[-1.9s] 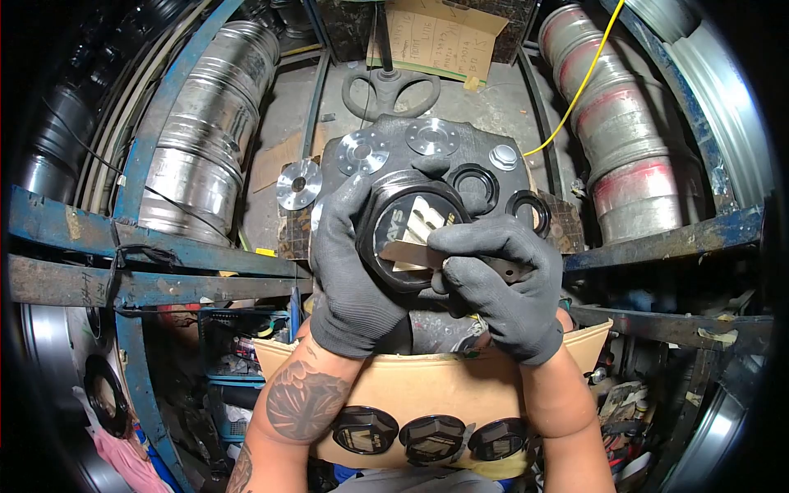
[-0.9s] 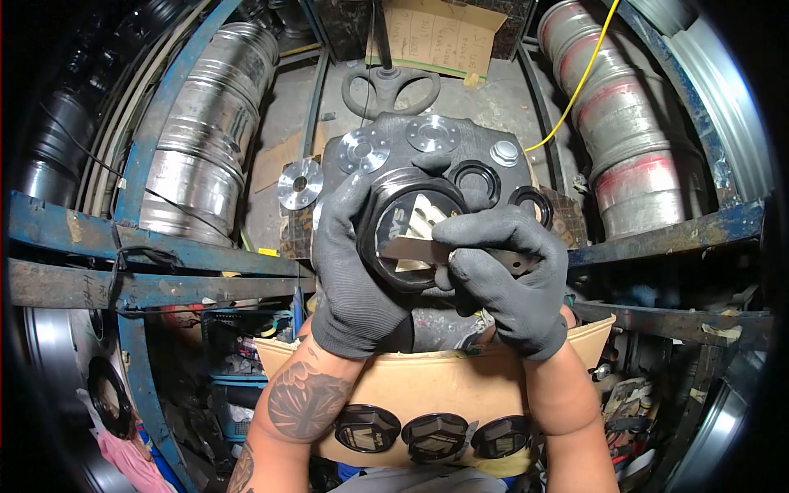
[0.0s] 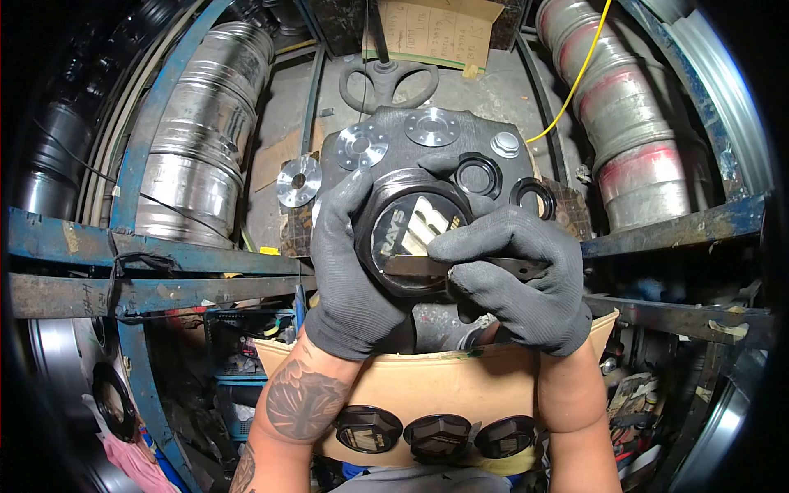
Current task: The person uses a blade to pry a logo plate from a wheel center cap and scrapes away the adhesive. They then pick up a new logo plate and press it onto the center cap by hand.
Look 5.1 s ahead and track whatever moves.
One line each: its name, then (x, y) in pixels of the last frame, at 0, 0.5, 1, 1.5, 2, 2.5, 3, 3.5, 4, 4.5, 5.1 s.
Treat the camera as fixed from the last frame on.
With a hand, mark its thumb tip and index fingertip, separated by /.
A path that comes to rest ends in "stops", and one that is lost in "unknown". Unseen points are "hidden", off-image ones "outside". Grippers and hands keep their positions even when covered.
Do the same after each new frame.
black RAYS wheel center cap: (413, 235) (414, 236) (412, 238) (413, 239) (416, 243) (411, 242) (409, 241) (410, 249) (411, 250) (392, 221) (380, 216)
flat steel cutter blade: (462, 267) (462, 267) (458, 269) (459, 273) (460, 279) (462, 281) (459, 277) (459, 285) (462, 288) (460, 261) (451, 256)
left hand: (353, 183)/(417, 168) (357, 178)/(444, 167) (367, 180)/(450, 172) (376, 180)/(447, 172) (373, 181)/(453, 178) (368, 180)/(446, 181) (433, 214)/(438, 174) (390, 192)/(452, 182) (377, 185)/(457, 185) (333, 165)/(409, 137) (294, 187)/(383, 145)
right hand: (462, 274)/(445, 247) (462, 271)/(445, 244) (459, 276)/(445, 251) (464, 287)/(446, 258) (463, 292)/(447, 265) (463, 290)/(447, 267) (457, 287)/(439, 264) (455, 296)/(441, 276) (463, 291)/(446, 278) (461, 275)/(443, 251) (459, 256)/(430, 235)

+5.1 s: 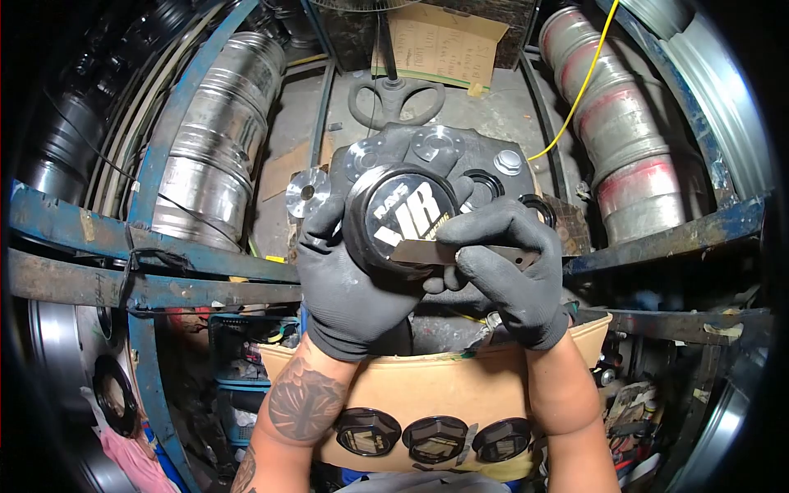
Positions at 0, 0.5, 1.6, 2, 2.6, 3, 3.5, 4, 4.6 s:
black RAYS wheel center cap: (401, 221) (407, 220) (427, 220) (427, 229) (422, 233) (423, 237) (426, 236) (423, 234) (418, 232)
flat steel cutter blade: (464, 255) (480, 240) (481, 267) (472, 274) (465, 275) (464, 269) (467, 268) (465, 270) (459, 263)
left hand: (325, 192)/(404, 159) (345, 184)/(412, 160) (353, 183)/(422, 161) (374, 175)/(445, 162) (363, 180)/(423, 171) (366, 183)/(430, 178) (383, 187)/(448, 178) unknown
right hand: (471, 255)/(445, 237) (481, 257)/(463, 218) (464, 276)/(475, 246) (455, 288)/(449, 258) (452, 286)/(442, 260) (457, 279)/(446, 258) (461, 276)/(453, 256) (459, 280)/(450, 259) (449, 277)/(440, 250)

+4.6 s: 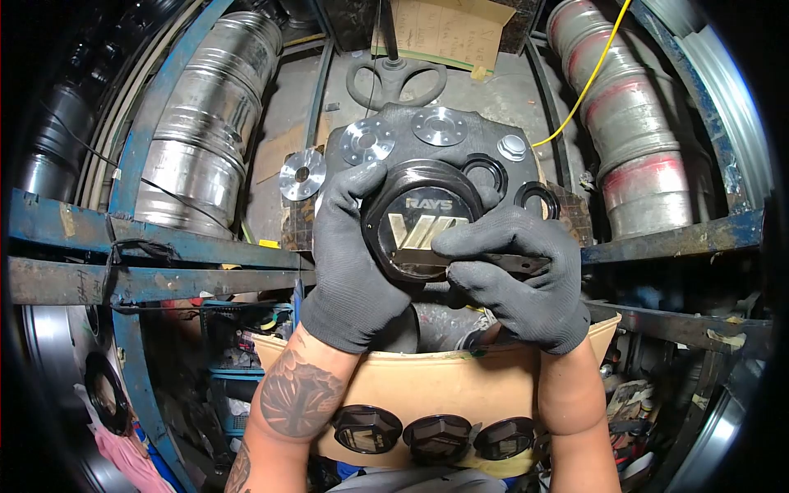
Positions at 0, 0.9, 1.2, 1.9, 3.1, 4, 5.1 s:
black RAYS wheel center cap: (422, 222) (426, 227) (429, 230) (406, 210) (412, 211) (404, 215) (399, 213)
flat steel cutter blade: (470, 261) (465, 266) (466, 268) (451, 258) (450, 255) (439, 257) (437, 261)
left hand: (375, 173)/(434, 160) (383, 173)/(461, 164) (385, 174)/(460, 167) (344, 176)/(408, 147) (353, 152)/(443, 135) (352, 163)/(434, 148) (331, 166)/(414, 140)
right hand: (457, 276)/(448, 245) (464, 278)/(453, 252) (467, 280)/(458, 257) (450, 261)/(440, 238) (449, 260)/(439, 232) (442, 268)/(431, 241) (439, 271)/(427, 246)

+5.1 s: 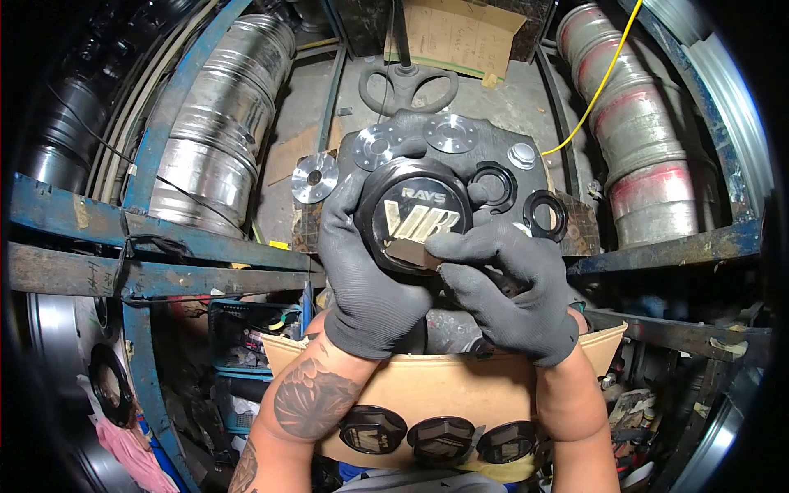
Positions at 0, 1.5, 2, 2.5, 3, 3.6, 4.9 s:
black RAYS wheel center cap: (414, 217) (416, 216) (410, 211) (395, 209) (384, 208) (401, 212) (393, 213)
flat steel cutter blade: (450, 264) (446, 265) (443, 260) (408, 269) (385, 281) (401, 292) (423, 262)
left hand: (350, 170)/(430, 148) (362, 165)/(440, 145) (350, 171)/(417, 147) (318, 169)/(421, 145) (300, 171)/(401, 141) (338, 168)/(407, 139) (315, 178)/(381, 143)
right hand: (452, 273)/(441, 249) (448, 274)/(436, 253) (446, 275)/(437, 248) (425, 313)/(387, 269) (417, 317)/(385, 292) (427, 328)/(396, 302) (427, 266)/(416, 239)

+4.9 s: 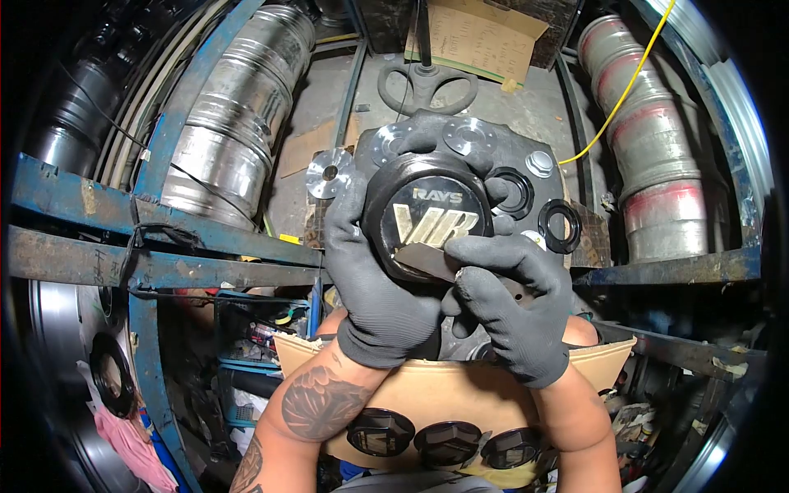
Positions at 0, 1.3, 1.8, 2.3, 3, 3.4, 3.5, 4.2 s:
black RAYS wheel center cap: (429, 219) (453, 226) (455, 233) (456, 222) (439, 214) (440, 216) (443, 218) (447, 222)
flat steel cutter blade: (459, 272) (485, 280) (508, 292) (501, 273) (452, 277) (445, 279) (446, 279) (447, 285)
left hand: (351, 178)/(419, 146) (388, 174)/(462, 149) (391, 163)/(469, 141) (385, 163)/(469, 152) (385, 163)/(455, 143) (378, 164)/(458, 144) (379, 166)/(465, 151) (387, 175)/(477, 166)
right hand: (464, 276)/(453, 248) (490, 291)/(481, 262) (517, 311)/(517, 274) (497, 306)/(501, 257) (471, 313)/(458, 277) (466, 318)/(460, 291) (467, 319)/(462, 293) (457, 326)/(462, 309)

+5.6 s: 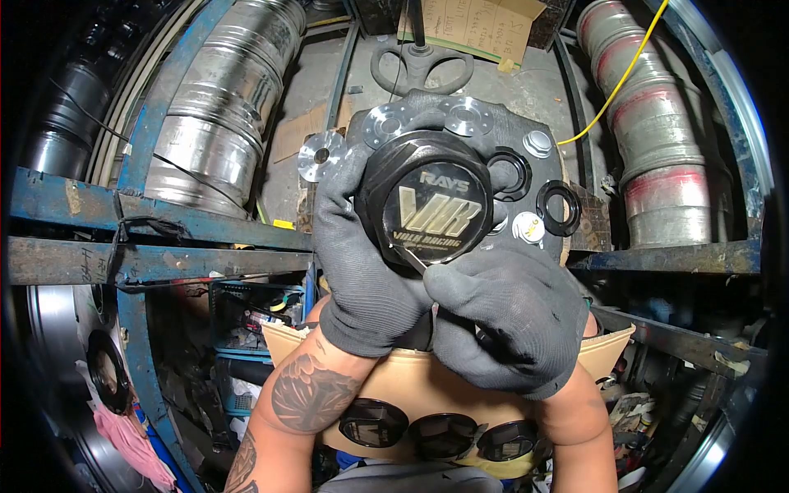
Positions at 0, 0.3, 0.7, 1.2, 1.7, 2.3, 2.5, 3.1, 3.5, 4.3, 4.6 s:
black RAYS wheel center cap: (424, 201) (424, 200) (434, 201) (451, 218) (441, 201) (440, 203) (446, 209) (459, 221) (496, 236) (471, 227) (475, 228)
flat steel cutter blade: (423, 269) (426, 272) (449, 274) (500, 252) (477, 234) (483, 221) (530, 213) (596, 180) (572, 177) (615, 163) (593, 159)
left hand: (355, 151)/(445, 129) (355, 149)/(448, 126) (365, 140)/(452, 122) (372, 152)/(482, 140) (368, 152)/(441, 131) (399, 163)/(447, 142) (383, 155)/(450, 143) (383, 156)/(477, 138) (466, 192)/(524, 177) (408, 169)/(474, 151) (423, 169)/(494, 149)
right hand: (451, 312)/(437, 293) (447, 321)/(436, 293) (467, 307)/(465, 288) (506, 307)/(492, 274) (472, 286)/(454, 247) (471, 267)/(464, 247) (488, 258)/(492, 242) (524, 212)/(564, 175) (499, 217)/(543, 181) (551, 203)/(607, 124) (530, 202)/(578, 124)

